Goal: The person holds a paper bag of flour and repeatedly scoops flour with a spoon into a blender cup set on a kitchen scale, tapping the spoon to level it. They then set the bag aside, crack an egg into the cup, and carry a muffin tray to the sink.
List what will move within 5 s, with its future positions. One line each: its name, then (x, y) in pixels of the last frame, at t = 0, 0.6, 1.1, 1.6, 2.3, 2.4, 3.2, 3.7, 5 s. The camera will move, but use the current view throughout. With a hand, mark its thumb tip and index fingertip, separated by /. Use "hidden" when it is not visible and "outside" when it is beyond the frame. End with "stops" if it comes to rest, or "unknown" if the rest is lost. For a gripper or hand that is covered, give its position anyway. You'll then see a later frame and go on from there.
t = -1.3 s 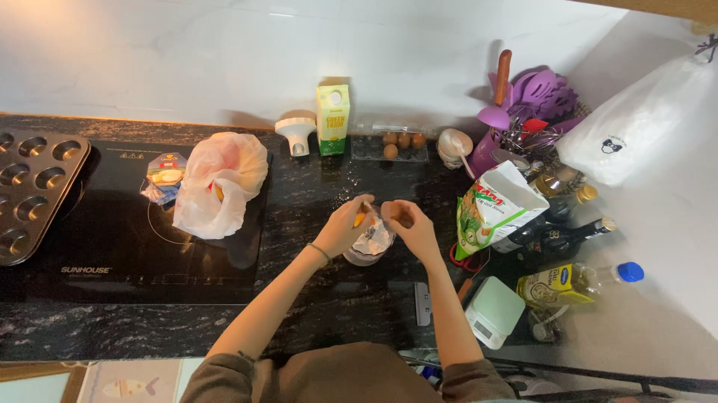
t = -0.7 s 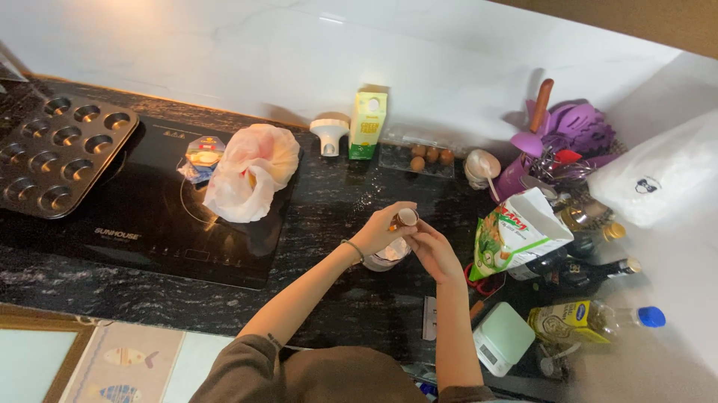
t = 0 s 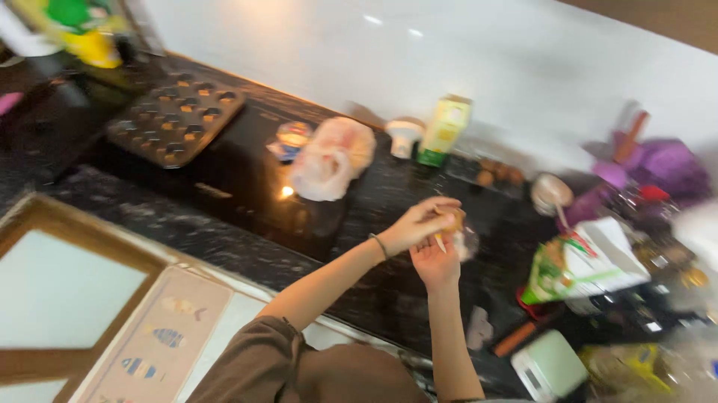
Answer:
brown eggshell: (452, 219) (151, 290) outside outside outside outside outside outside outside
left hand: (447, 217)/(455, 202) (153, 291)/(153, 274) outside outside outside outside outside outside outside
right hand: (448, 231)/(431, 220) (198, 270)/(181, 273) outside outside outside outside outside outside outside

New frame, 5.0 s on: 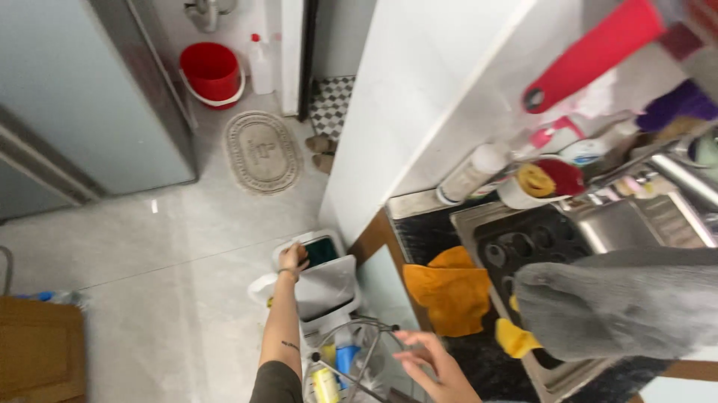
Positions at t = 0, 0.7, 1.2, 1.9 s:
black muffin tray with white residue: (533, 253) (533, 253) (533, 253) (468, 245)
left hand: (301, 241)/(301, 247) (329, 238)/(330, 237) (403, 284)/(403, 275) (444, 285)/(442, 277)
right hand: (407, 360)/(406, 343) (578, 386)/(572, 368) (558, 286)/(540, 283) (516, 257)/(493, 254)

